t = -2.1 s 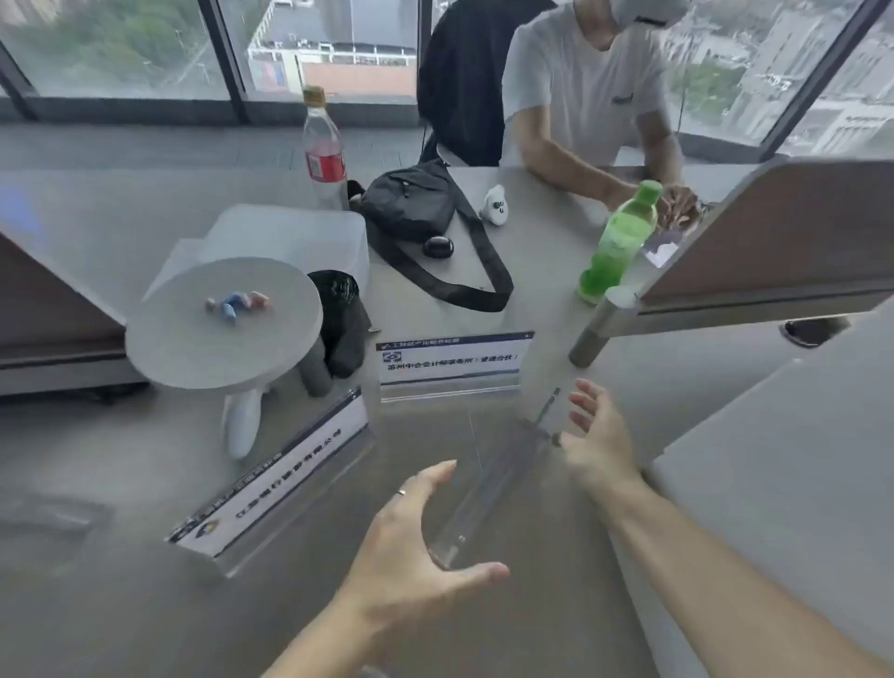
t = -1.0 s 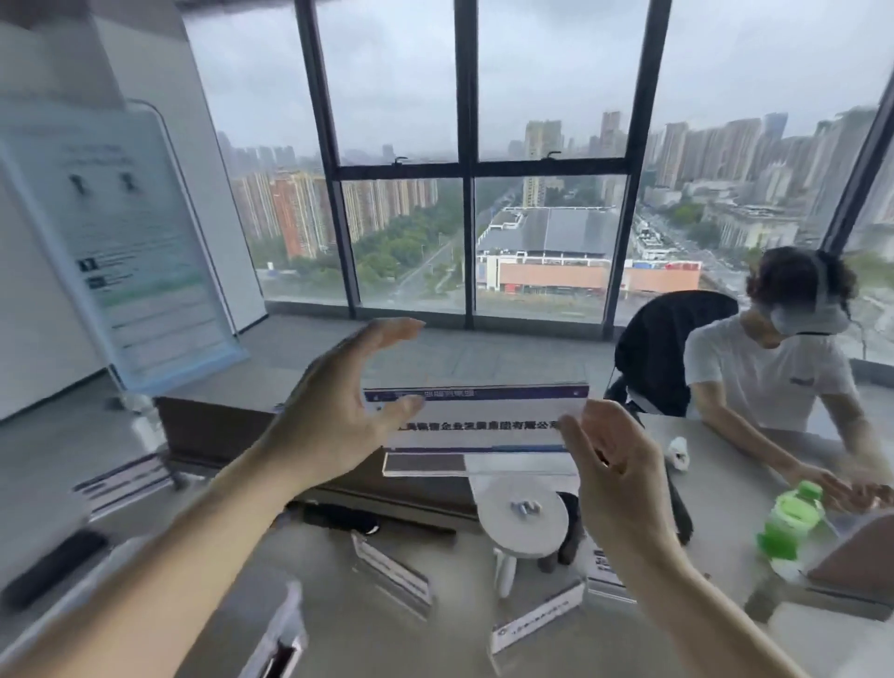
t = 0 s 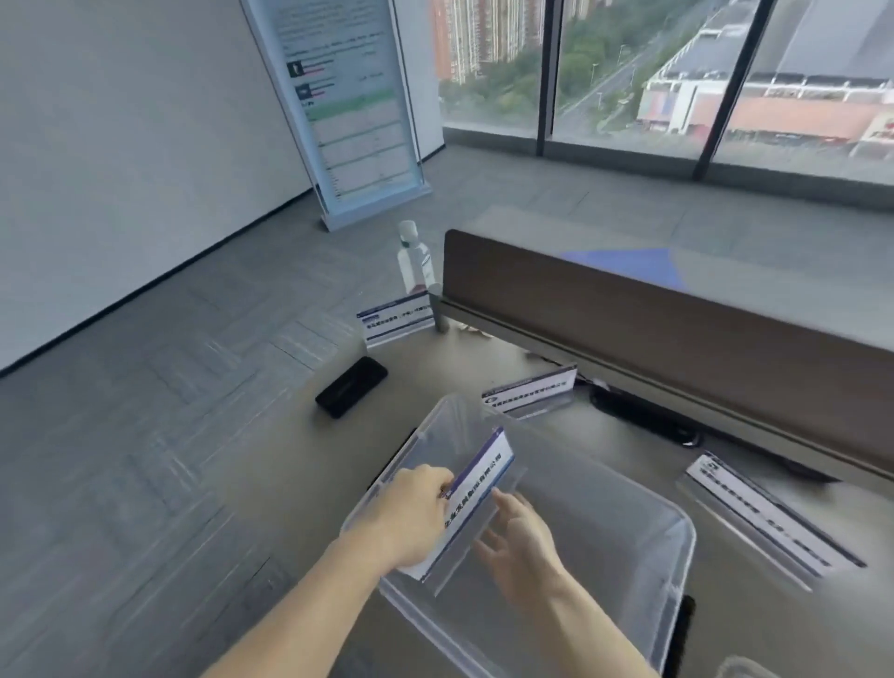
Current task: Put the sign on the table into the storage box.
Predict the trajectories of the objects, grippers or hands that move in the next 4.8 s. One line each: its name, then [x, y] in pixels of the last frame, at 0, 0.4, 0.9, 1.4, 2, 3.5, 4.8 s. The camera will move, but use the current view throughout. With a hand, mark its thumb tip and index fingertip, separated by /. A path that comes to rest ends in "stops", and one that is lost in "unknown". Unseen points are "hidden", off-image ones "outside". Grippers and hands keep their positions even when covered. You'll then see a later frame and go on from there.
acrylic name sign with purple M logo: [467, 503] [442, 477] [439, 463] hidden hidden hidden [441, 469]
acrylic name sign with blue square logo: outside outside outside outside outside outside [642, 487]
left hand: [439, 497]/[443, 518] [408, 505]/[421, 508] [402, 503]/[417, 486] [549, 433]/[535, 402] outside outside [597, 424]/[596, 413]
right hand: [487, 499]/[490, 489] [455, 487]/[451, 484] [448, 488]/[444, 483] [591, 469]/[597, 442] unknown

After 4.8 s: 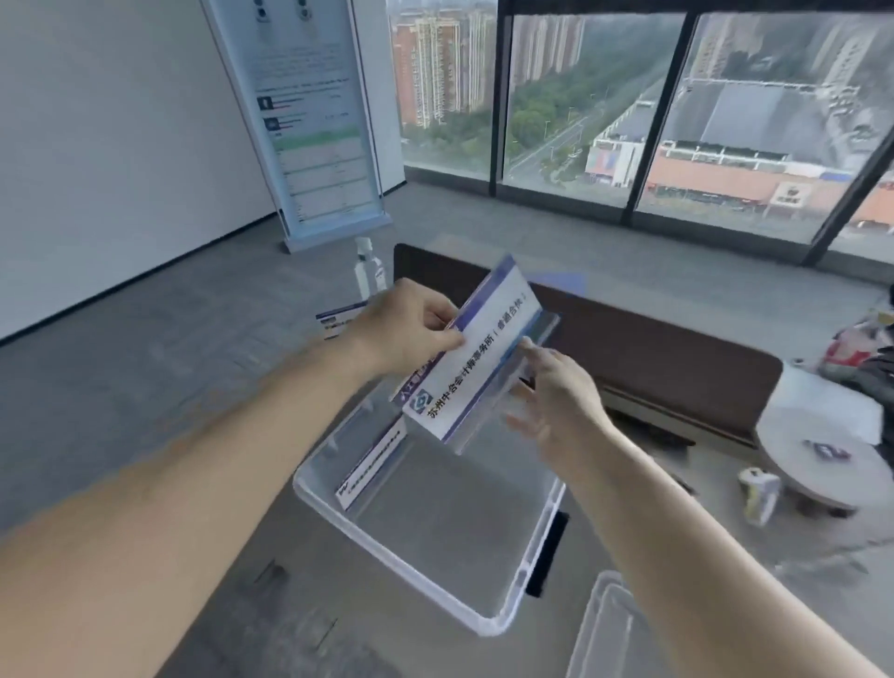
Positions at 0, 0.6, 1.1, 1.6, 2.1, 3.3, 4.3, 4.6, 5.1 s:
acrylic name sign with blue square logo: [475, 355] [409, 451] [406, 454] [407, 442] stops
acrylic name sign with yellow and blue logo: [827, 563] [827, 563] [827, 563] [827, 563] [827, 563] [812, 549] outside outside [752, 315]
left hand: [465, 340]/[467, 336] [384, 455]/[381, 464] [380, 462]/[383, 466] [397, 437]/[393, 429] [740, 285]/[734, 268] [770, 535]/[768, 532] outside outside [741, 259]/[720, 249]
right hand: [518, 343]/[516, 352] [409, 462]/[404, 462] [401, 467]/[397, 463] [400, 450]/[412, 458] [845, 342]/[848, 339] [872, 568]/outside outside outside [762, 325]/[755, 315]

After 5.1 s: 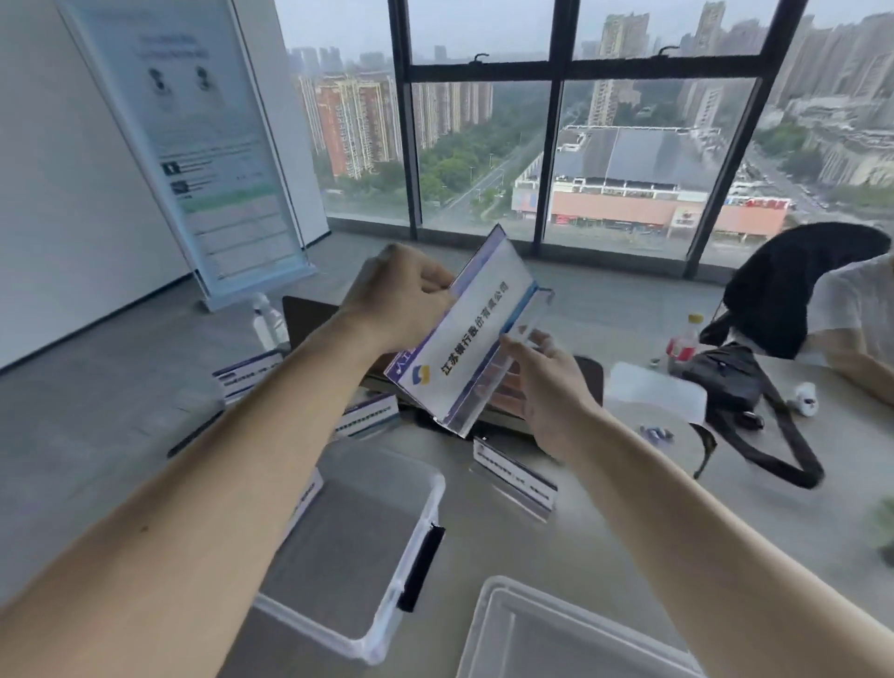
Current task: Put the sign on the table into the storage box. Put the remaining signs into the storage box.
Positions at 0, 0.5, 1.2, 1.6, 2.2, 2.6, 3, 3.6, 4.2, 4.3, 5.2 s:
acrylic name sign with yellow and blue logo: [468, 333] [313, 464] [306, 502] [297, 499] [294, 488] stops
acrylic name sign with small dark logo: [514, 477] [514, 477] [514, 477] [514, 477] [514, 477] [514, 477] [514, 477] [507, 475] [504, 396] [500, 368] [335, 360]
left hand: [460, 292]/[456, 285] [309, 438]/[312, 440] [305, 507]/[311, 501] [294, 506]/[299, 502] [311, 440]/[310, 433] [432, 330]/[430, 326] [481, 393]/[474, 386] [481, 448]/[477, 444] [475, 367]/[468, 368] [469, 339]/[461, 342] [331, 331]/[345, 317]
right hand: [501, 339]/[504, 331] [333, 480]/[343, 468] [319, 530]/[305, 520] [309, 534]/[297, 522] [332, 468]/[358, 454] [495, 358]/[520, 355] [552, 418]/[574, 418] [538, 489]/[539, 482] [542, 403]/[543, 403] [544, 370]/[543, 367] [396, 346]/[463, 322]

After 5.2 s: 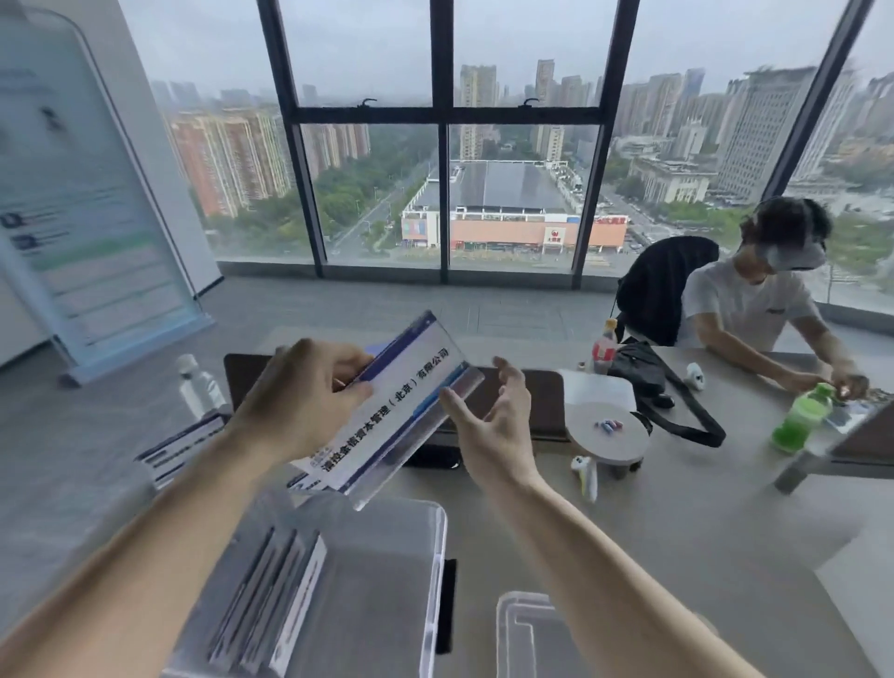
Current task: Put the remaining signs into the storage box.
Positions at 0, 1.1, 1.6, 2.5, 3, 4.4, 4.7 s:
acrylic name sign with small dark logo: [391, 411] [330, 598] [333, 580] [326, 577] [329, 567] stops
acrylic name sign with blue oval logo: [304, 486] [304, 486] [304, 486] [304, 486] [304, 486] [315, 463] [296, 400]
left hand: [376, 383]/[385, 368] [312, 578]/[315, 562] [320, 593]/[323, 578] [313, 588]/[313, 571] [275, 423]/[270, 412] [289, 462]/[295, 464] [276, 395]/[282, 396]
right hand: [441, 387]/[487, 356] [335, 616]/[335, 595] [344, 610]/[339, 605] [340, 619]/[326, 604] [335, 468]/[341, 457] [346, 462]/[346, 458] [334, 404]/[340, 402]

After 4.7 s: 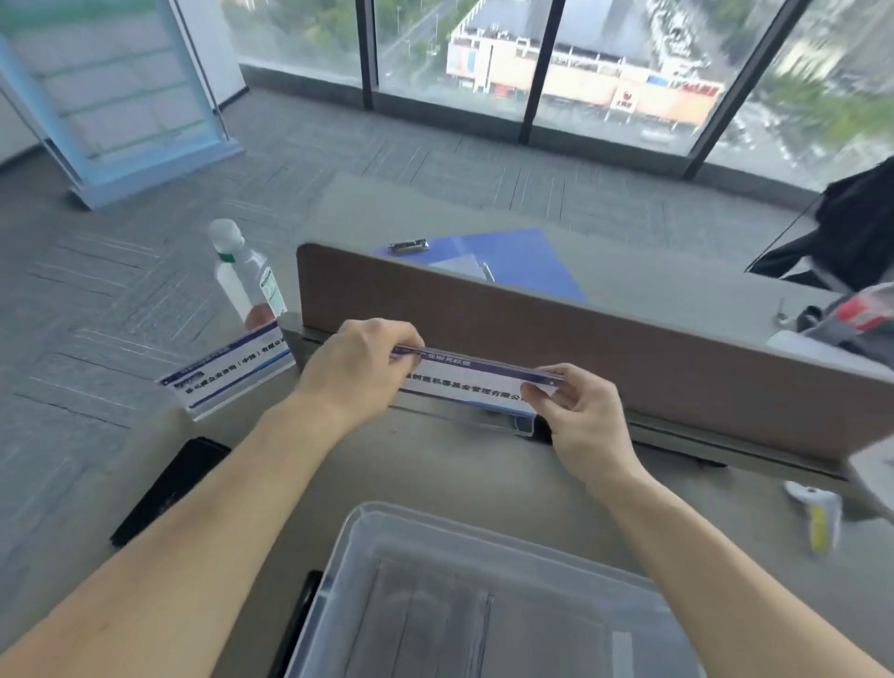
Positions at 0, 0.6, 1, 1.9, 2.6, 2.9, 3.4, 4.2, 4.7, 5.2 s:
acrylic name sign with blue oval logo: [472, 384] hidden outside outside [524, 661] [533, 664] [542, 673] stops
acrylic name sign with KPMG logo: [229, 370] [229, 370] [229, 370] [229, 370] [229, 370] [229, 370] [229, 370] [197, 353] [185, 375] [128, 326]

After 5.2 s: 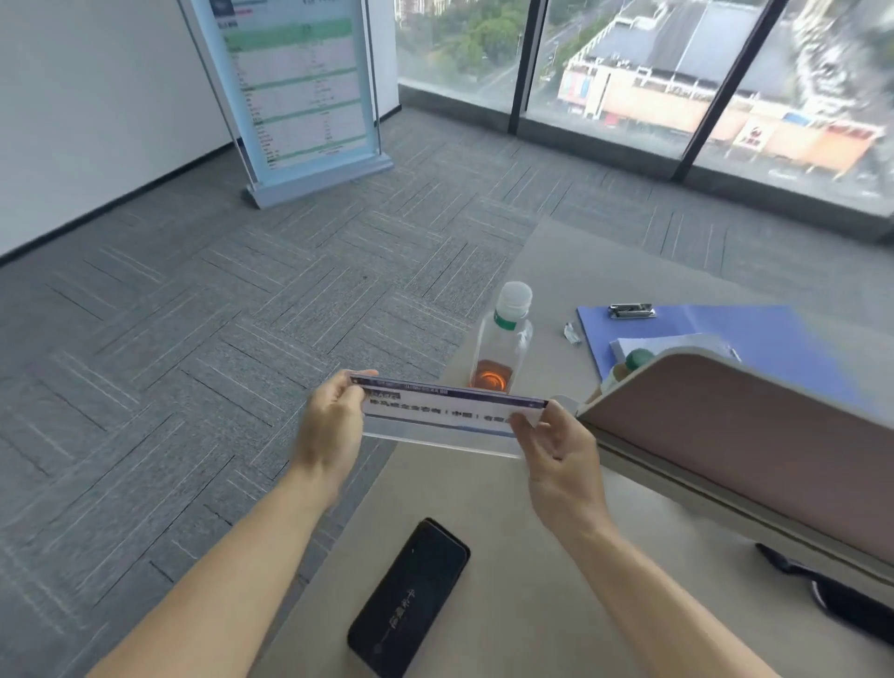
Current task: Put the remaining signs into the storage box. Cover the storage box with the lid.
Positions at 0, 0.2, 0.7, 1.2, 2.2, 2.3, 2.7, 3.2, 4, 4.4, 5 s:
acrylic name sign with KPMG logo: [444, 415] [502, 323] hidden hidden outside outside outside outside outside outside hidden
left hand: [355, 388]/[383, 385] [351, 263]/[390, 289] unknown
right hand: [512, 411]/[517, 435] [617, 315]/[637, 373] unknown

